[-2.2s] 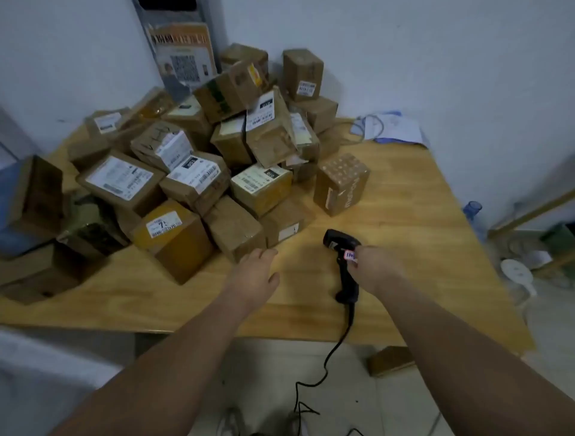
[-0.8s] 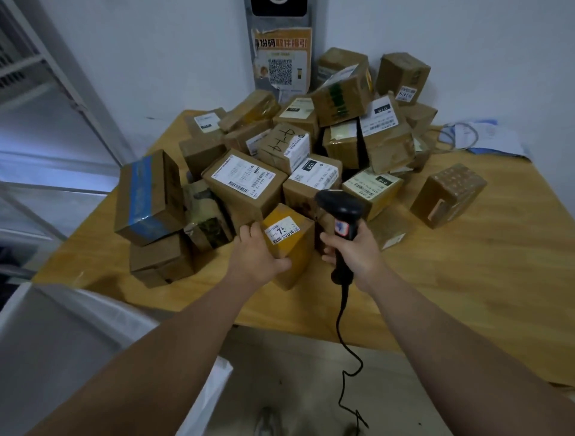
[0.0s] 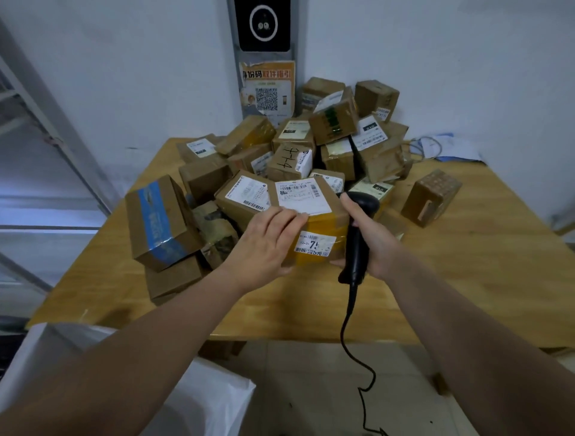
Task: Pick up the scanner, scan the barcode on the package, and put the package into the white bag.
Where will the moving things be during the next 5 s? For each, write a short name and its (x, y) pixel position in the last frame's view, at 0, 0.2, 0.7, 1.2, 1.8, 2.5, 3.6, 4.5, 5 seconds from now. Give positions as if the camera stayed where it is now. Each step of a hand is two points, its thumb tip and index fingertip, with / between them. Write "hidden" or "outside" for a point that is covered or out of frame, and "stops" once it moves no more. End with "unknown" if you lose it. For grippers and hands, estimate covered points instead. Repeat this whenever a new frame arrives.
black barcode scanner: (358, 232) (367, 235) (362, 235) (336, 226) (338, 233) (350, 234) (238, 394) (238, 410) (266, 387)
small box with yellow tape: (308, 220) (321, 215) (303, 220) (278, 207) (280, 206) (277, 207) (174, 425) outside outside
left hand: (297, 264)/(299, 211) (311, 242)/(297, 204) (296, 237)/(294, 234) (286, 225)/(265, 204) (289, 225)/(264, 204) (293, 225)/(269, 206) outside outside (200, 423)/(172, 401)
right hand: (334, 196)/(330, 214) (348, 217)/(345, 214) (342, 228)/(345, 220) (309, 230)/(323, 223) (317, 239)/(323, 251) (325, 238)/(341, 256) (221, 419)/(244, 397) (255, 420)/(247, 407) (279, 407)/(293, 420)

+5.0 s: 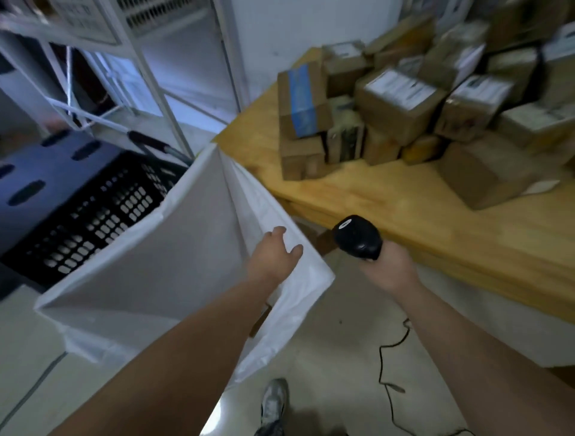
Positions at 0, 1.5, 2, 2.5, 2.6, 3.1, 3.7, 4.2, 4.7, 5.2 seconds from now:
black barcode scanner: (359, 239) (366, 110) (390, 80) (407, 69) (415, 69) (398, 58) (408, 64) (407, 73) (391, 181) (296, 239)
cardboard box with blue tape: (304, 99) (302, 90) (359, 42) (378, 48) (370, 52) (360, 49) (357, 54) (350, 64) (330, 166) (242, 238)
left hand: (300, 244)/(282, 227) (333, 92)/(285, 94) (329, 64)/(338, 73) (369, 71)/(359, 72) (361, 75)/(351, 78) (357, 75)/(347, 80) (357, 76)/(340, 85) (352, 91)/(340, 100) (323, 185)/(300, 192) (237, 258)/(222, 257)
right hand: (363, 261)/(376, 266) (353, 114)/(357, 114) (373, 66)/(368, 69) (368, 81)/(398, 60) (380, 78)/(411, 53) (374, 58)/(381, 74) (389, 75)/(392, 80) (381, 85)/(389, 96) (368, 193)/(371, 195) (280, 252)/(285, 257)

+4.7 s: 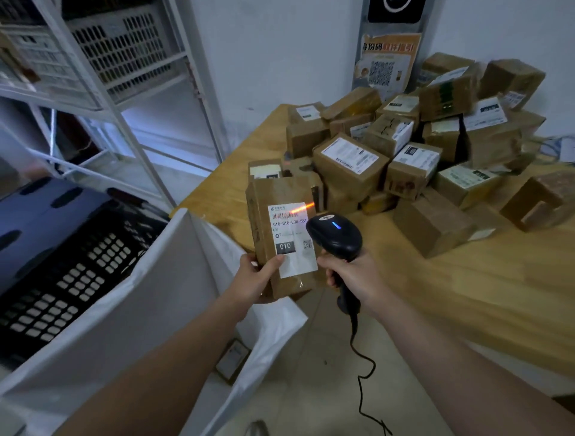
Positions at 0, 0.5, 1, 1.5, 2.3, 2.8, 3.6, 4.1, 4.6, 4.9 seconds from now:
black barcode scanner: (338, 251) (262, 300) (292, 301) (287, 312) (284, 335) (295, 300) (393, 167) (381, 145) (386, 144) (393, 134)
cardboard box with blue tape: (287, 236) (222, 300) (222, 340) (234, 346) (232, 359) (239, 358) stops
brown box with large white label: (350, 165) (350, 165) (350, 165) (350, 165) (350, 165) (350, 165) (350, 165) (347, 164) (347, 150) (339, 141)
left hand: (281, 254)/(264, 256) (206, 321)/(193, 319) (215, 339)/(194, 347) (229, 360)/(208, 359) (224, 345)/(210, 343) (238, 306)/(231, 302) (319, 172)/(312, 169) (334, 139)/(316, 148) (330, 126)/(318, 135) (313, 129)/(294, 139)
right hand: (319, 262)/(321, 264) (248, 313)/(252, 320) (281, 314)/(295, 311) (277, 325)/(291, 311) (294, 343)/(291, 336) (294, 315)/(299, 307) (384, 180)/(390, 184) (366, 150)/(373, 145) (370, 146)/(374, 145) (375, 135)/(380, 131)

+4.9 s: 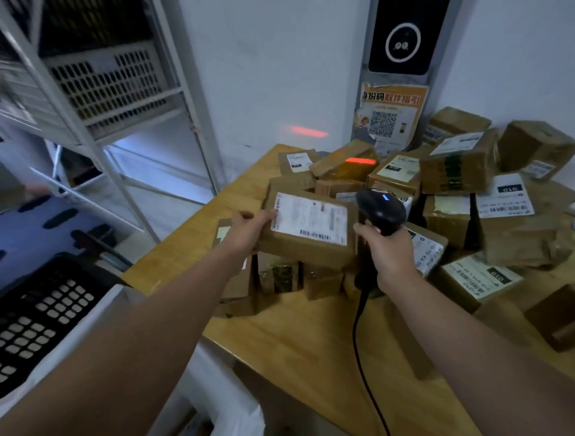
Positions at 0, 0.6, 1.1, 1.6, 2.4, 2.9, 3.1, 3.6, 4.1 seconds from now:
black barcode scanner: (377, 225) (366, 215) (353, 210) (353, 222) (326, 248) (206, 350) (192, 385) (185, 395) (183, 408)
brown box with large white label: (310, 225) (317, 193) (297, 213) (302, 216) (282, 242) (163, 345) (140, 412) (141, 427) outside
left hand: (275, 209)/(257, 214) (297, 212)/(285, 214) (290, 213)/(279, 209) (293, 217)/(285, 215) (272, 239)/(260, 242) (141, 347)/(130, 339) (130, 406)/(109, 399) (153, 435)/(124, 407) outside
right hand: (354, 224)/(362, 216) (332, 211)/(338, 200) (328, 203)/(330, 215) (335, 228)/(337, 239) (304, 253)/(306, 259) (187, 370)/(193, 377) (181, 413)/(181, 396) (185, 411)/(190, 385) (184, 419)/(192, 411)

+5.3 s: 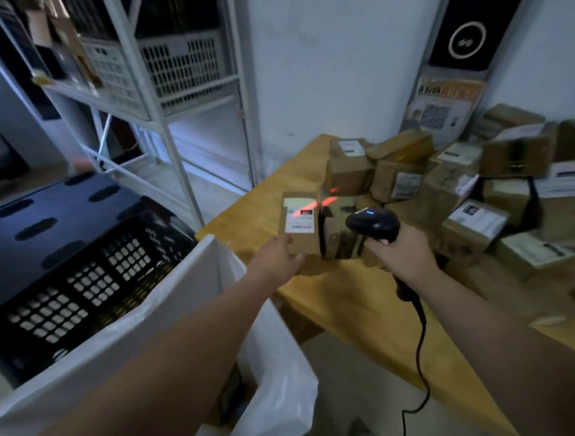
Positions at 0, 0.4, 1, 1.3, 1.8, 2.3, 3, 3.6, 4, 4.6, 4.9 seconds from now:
black barcode scanner: (379, 236) (390, 207) (387, 199) (411, 193) (419, 204) (394, 201) (379, 159) (385, 156) (408, 179) (326, 229) (273, 288)
long box with 15H label and pale yellow sticker: (300, 225) (299, 225) (306, 179) (342, 198) (350, 199) (334, 174) (321, 166) (325, 165) (347, 174) (276, 231) (223, 328)
left hand: (304, 250)/(289, 236) (324, 241)/(278, 228) (301, 223)/(274, 173) (298, 225)/(317, 172) (302, 223)/(326, 173) (331, 172)/(317, 193) (330, 171)/(312, 167) (328, 167)/(315, 167) (328, 170)/(325, 179) (254, 240)/(257, 250) (204, 333)/(201, 335)
right hand: (367, 242)/(375, 245) (372, 207)/(376, 213) (369, 183)/(369, 197) (388, 175)/(387, 187) (399, 191)/(395, 196) (380, 178)/(381, 190) (362, 161)/(365, 170) (369, 157)/(370, 164) (384, 160)/(386, 173) (306, 225)/(305, 228) (263, 309)/(263, 301)

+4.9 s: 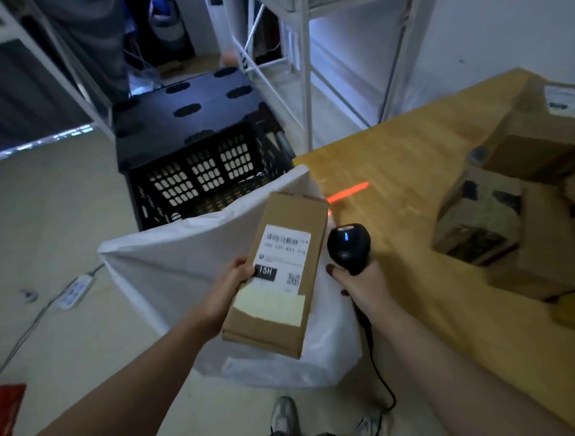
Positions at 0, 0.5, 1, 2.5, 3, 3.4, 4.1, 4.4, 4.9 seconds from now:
black barcode scanner: (349, 253) (356, 298) (342, 299) (363, 292) (362, 308) (386, 289) outside outside outside
long box with 15H label and pale yellow sticker: (278, 272) (271, 297) (277, 301) (275, 308) (285, 319) (285, 319) hidden hidden hidden
left hand: (258, 268)/(259, 264) (264, 294)/(257, 299) (273, 297)/(256, 300) (309, 287)/(304, 291) (288, 301)/(279, 288) (304, 257)/(290, 236) (553, 210)/(530, 180) outside/(536, 173) (509, 221)/(473, 178)
right hand: (329, 270)/(333, 262) (333, 309)/(340, 309) (325, 287)/(332, 292) (345, 304)/(359, 291) (348, 321)/(369, 305) (373, 302)/(389, 296) outside outside outside

